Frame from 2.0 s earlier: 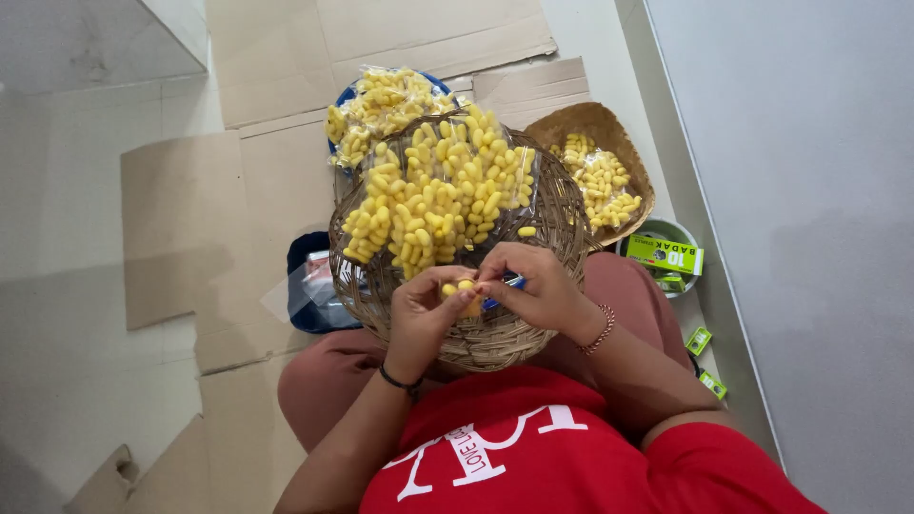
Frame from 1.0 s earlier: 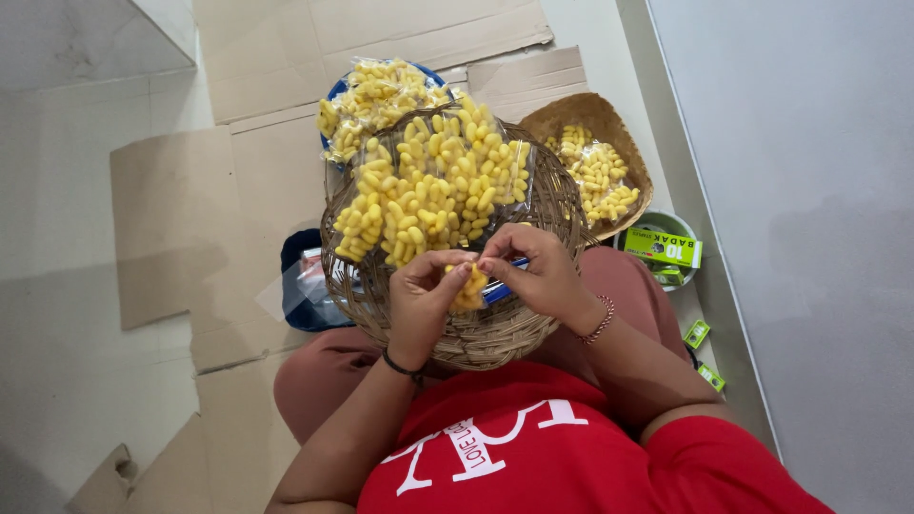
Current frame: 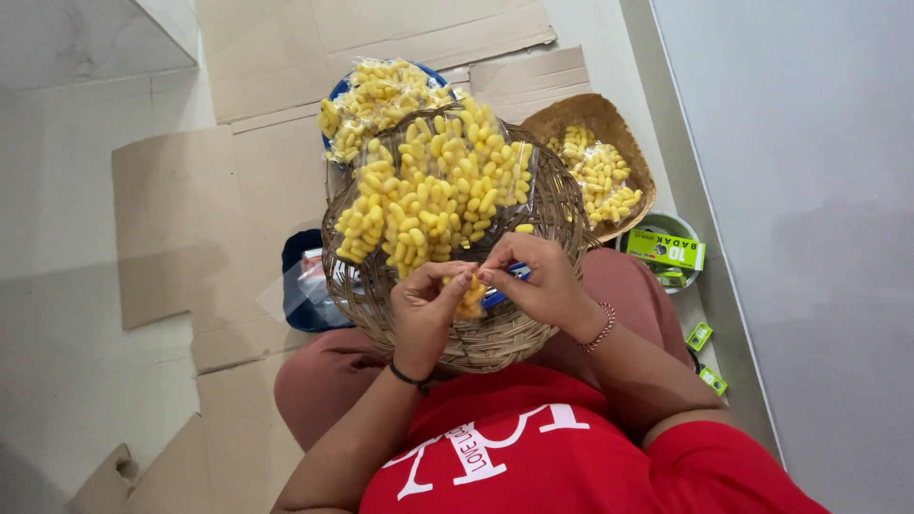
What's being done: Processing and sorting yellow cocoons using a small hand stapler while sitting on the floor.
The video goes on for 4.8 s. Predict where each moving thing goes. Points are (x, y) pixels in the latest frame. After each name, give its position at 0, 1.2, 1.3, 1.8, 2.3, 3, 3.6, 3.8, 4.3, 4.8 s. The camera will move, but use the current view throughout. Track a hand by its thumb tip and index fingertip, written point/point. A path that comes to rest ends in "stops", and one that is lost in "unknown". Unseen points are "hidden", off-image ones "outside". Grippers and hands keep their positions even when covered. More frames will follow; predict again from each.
blue hand stapler: (500, 290) (510, 283) (506, 288) (529, 243) (501, 259) (505, 263) (522, 253) (518, 252) (505, 265) (506, 265)
small clear packet of yellow cocoons: (464, 293) (435, 289) (435, 288) (430, 282) (444, 288) (448, 289) (444, 286) (443, 283) (452, 289) (456, 294)
left hand: (469, 275)/(467, 276) (450, 280)/(448, 270) (450, 279)/(448, 269) (449, 279)/(448, 270) (464, 287)/(461, 278) (469, 288)/(467, 279) (465, 287)/(463, 276) (465, 284)/(462, 275) (477, 293)/(464, 276) (473, 297)/(464, 278)
right hand: (479, 275)/(486, 274) (501, 294)/(502, 263) (499, 315)/(498, 268) (528, 235)/(511, 217) (476, 282)/(480, 245) (481, 283)/(481, 250) (499, 269)/(500, 234) (494, 276)/(495, 240) (478, 283)/(480, 257) (483, 280)/(483, 253)

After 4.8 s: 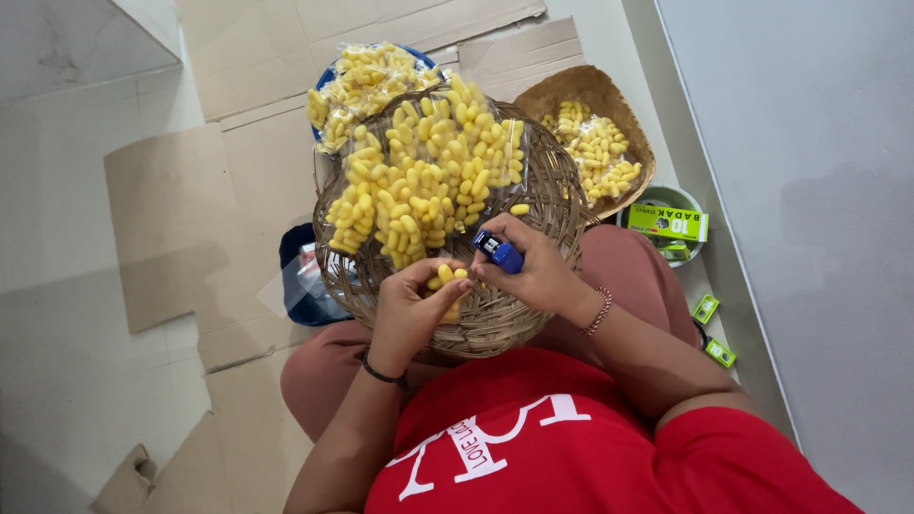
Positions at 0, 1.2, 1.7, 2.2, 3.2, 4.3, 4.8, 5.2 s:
blue hand stapler: (498, 251) (536, 259) (520, 281) (518, 282) (510, 281) (550, 251) (522, 271) (512, 275)
left hand: (467, 286)/(458, 267) (471, 284)/(468, 271) (479, 293)/(479, 279) (481, 294)/(481, 279) (481, 290)/(483, 273) (475, 282)/(477, 267) (481, 286)/(481, 274) (484, 288)/(484, 275)
right hand: (475, 269)/(474, 240) (524, 294)/(523, 248) (512, 317)/(514, 263) (515, 312)/(516, 269) (512, 302)/(514, 270) (531, 289)/(541, 237) (510, 311)/(517, 252) (498, 311)/(510, 260)

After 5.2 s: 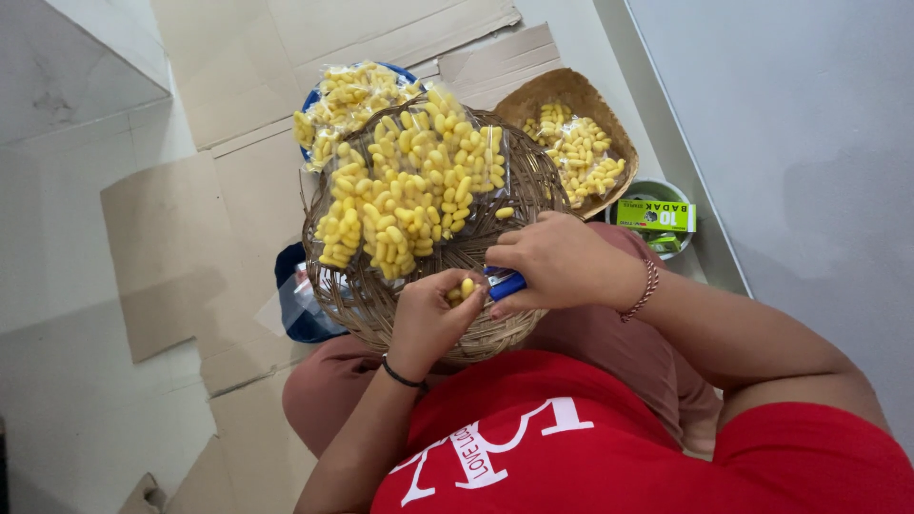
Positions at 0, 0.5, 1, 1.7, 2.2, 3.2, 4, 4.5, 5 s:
blue hand stapler: (507, 283) (506, 284) (504, 284) (511, 273) (507, 276) (508, 248) (512, 262) stops
small clear packet of yellow cocoons: (461, 291) (464, 291) (465, 290) (475, 281) (474, 281) (467, 277) (453, 273) (458, 276) (459, 278)
left hand: (481, 297)/(480, 284) (483, 297)/(480, 283) (482, 297)/(482, 281) (492, 290)/(489, 262) (501, 287)/(496, 269) (476, 267)/(477, 257) (470, 255)/(475, 247) (477, 264)/(480, 252) (480, 266)/(483, 257)
right hand: (495, 319)/(505, 267) (497, 317)/(504, 272) (496, 314)/(503, 273) (503, 295)/(514, 259) (498, 291)/(514, 263) (488, 273)/(489, 251) (492, 292)/(497, 240) (491, 293)/(497, 246) (498, 294)/(498, 248)

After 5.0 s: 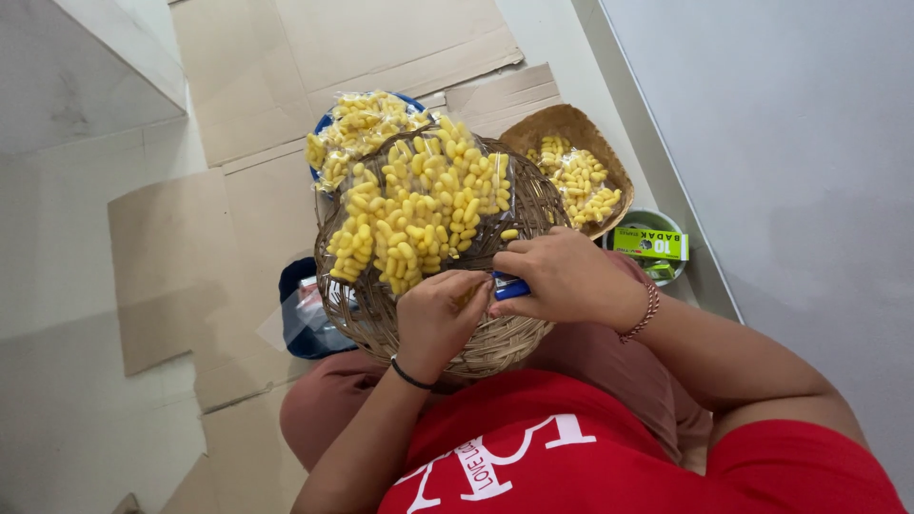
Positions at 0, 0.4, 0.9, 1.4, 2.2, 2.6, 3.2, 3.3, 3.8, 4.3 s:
small clear packet of yellow cocoons: (464, 297) (465, 300) (475, 296) (479, 298) (472, 296) (444, 265) (468, 244) (472, 248) (481, 260) (471, 263)
left hand: (484, 286)/(487, 278) (484, 287)/(489, 279) (502, 311)/(494, 269) (522, 340)/(501, 250) (491, 337)/(485, 248) (464, 272)/(441, 240) (486, 259)/(458, 226) (484, 265)/(470, 248) (490, 267)/(481, 262) (469, 268)/(463, 253)
right hand: (501, 315)/(502, 270) (500, 318)/(505, 275) (508, 314)/(512, 274) (502, 314)/(504, 277) (488, 311)/(497, 275) (494, 316)/(501, 269) (477, 265)/(484, 250) (481, 272)/(488, 253) (488, 271)/(492, 257) (490, 287)/(502, 241)

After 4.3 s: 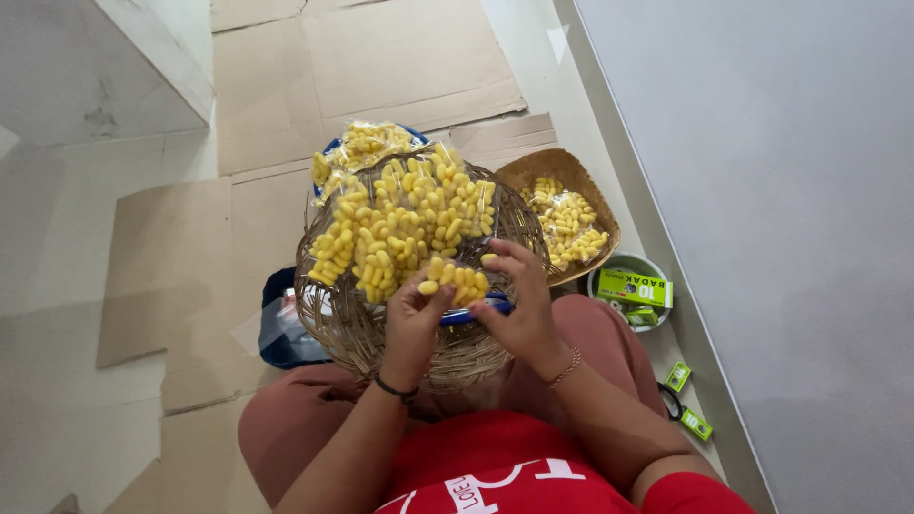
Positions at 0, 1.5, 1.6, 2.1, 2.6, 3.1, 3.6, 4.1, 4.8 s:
small clear packet of yellow cocoons: (454, 281) (452, 295) (457, 290) (455, 291) (551, 226) (573, 221) (562, 215) stops
small clear packet of yellow cocoons: (377, 271) (377, 271) (377, 271) (377, 271) (377, 271) (377, 271) (377, 271) (383, 271) (384, 294)
left hand: (452, 286)/(449, 273) (447, 297)/(444, 287) (456, 297)/(444, 272) (455, 310)/(448, 272) (411, 306)/(386, 248) (285, 290)/(274, 269) (375, 290)/(347, 256) (381, 293)/(363, 257) (387, 297)/(373, 251)
right hand: (468, 303)/(484, 262) (464, 312)/(466, 301) (465, 305)/(470, 292) (469, 307)/(461, 282) (557, 249)/(562, 227) (589, 224)/(614, 213) (578, 212)/(579, 206) (418, 252)/(415, 244) (406, 284)/(403, 274)

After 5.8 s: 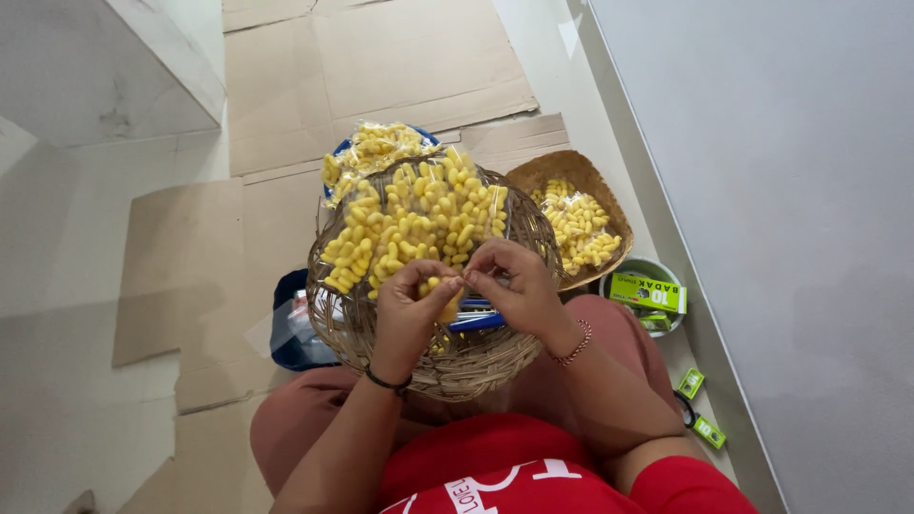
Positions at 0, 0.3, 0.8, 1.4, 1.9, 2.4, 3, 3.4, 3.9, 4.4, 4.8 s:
blue hand stapler: (477, 314) (477, 314) (477, 314) (477, 314) (477, 314) (477, 314) (475, 312) (496, 287) (522, 294) (513, 292) (510, 294)
left hand: (458, 283)/(451, 276) (461, 280)/(455, 274) (428, 265)/(448, 267) (461, 287)/(456, 285) (472, 289)/(466, 280) (466, 286)/(460, 277) (449, 282)/(445, 274) (447, 284)/(442, 273) (468, 299)/(468, 284) stops
right hand: (465, 279)/(469, 278) (467, 275)/(467, 275) (468, 270)/(468, 273) (465, 286)/(468, 279) (469, 284)/(481, 284) (470, 277)/(470, 272) (474, 341)/(479, 294) (495, 311)/(492, 279) (513, 331)/(512, 273) (507, 328)/(512, 277) (507, 324)/(514, 283)

